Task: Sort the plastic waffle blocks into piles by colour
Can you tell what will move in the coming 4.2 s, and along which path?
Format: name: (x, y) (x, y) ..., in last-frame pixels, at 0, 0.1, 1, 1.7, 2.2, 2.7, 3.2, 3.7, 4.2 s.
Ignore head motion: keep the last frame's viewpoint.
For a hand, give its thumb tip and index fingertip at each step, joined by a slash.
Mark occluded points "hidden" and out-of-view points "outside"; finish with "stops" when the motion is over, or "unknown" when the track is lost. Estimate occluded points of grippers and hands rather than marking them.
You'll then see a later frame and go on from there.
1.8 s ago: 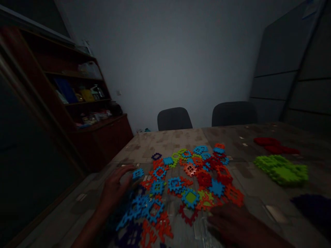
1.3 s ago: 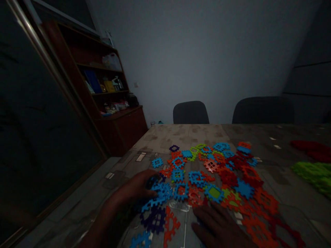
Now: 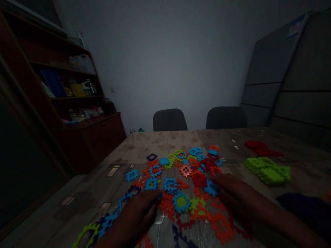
light blue square frame block: (181, 202) (181, 202) (181, 202) (181, 202) (187, 207) (191, 220) (197, 231) (209, 247) outside
light blue square frame block: (158, 198) (157, 198) outside outside outside outside outside outside outside
light blue solid square block: (210, 187) (210, 188) (203, 194) (211, 183) (205, 190) (209, 190) stops
left hand: (152, 203)/(162, 194) (153, 201)/(163, 194) outside/(203, 244) (173, 211)/(178, 198) (181, 213)/(185, 209) (184, 218)/(187, 217) (187, 229)/(193, 227) (192, 233)/(199, 229) (183, 227)/(195, 226)
right hand: (219, 188)/(209, 185) (222, 196)/(210, 186) (212, 199)/(201, 194) (220, 187)/(212, 177) (213, 209)/(206, 203) outside/(208, 237) (225, 236)/(219, 234) (220, 242)/(209, 234) outside/(198, 234)

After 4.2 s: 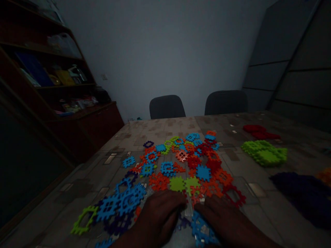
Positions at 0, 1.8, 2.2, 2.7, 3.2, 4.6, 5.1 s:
light blue square frame block: (201, 226) (225, 226) (225, 226) (225, 226) hidden hidden hidden
light blue open square block: (167, 168) (166, 169) (201, 231) (231, 224) (227, 226) (234, 236) (234, 236)
left hand: (177, 206)/(188, 205) (166, 180)/(171, 160) outside/(213, 214) (216, 233)/(233, 197) (181, 222)/(191, 205) (133, 177)/(136, 167) (125, 216)/(131, 190)

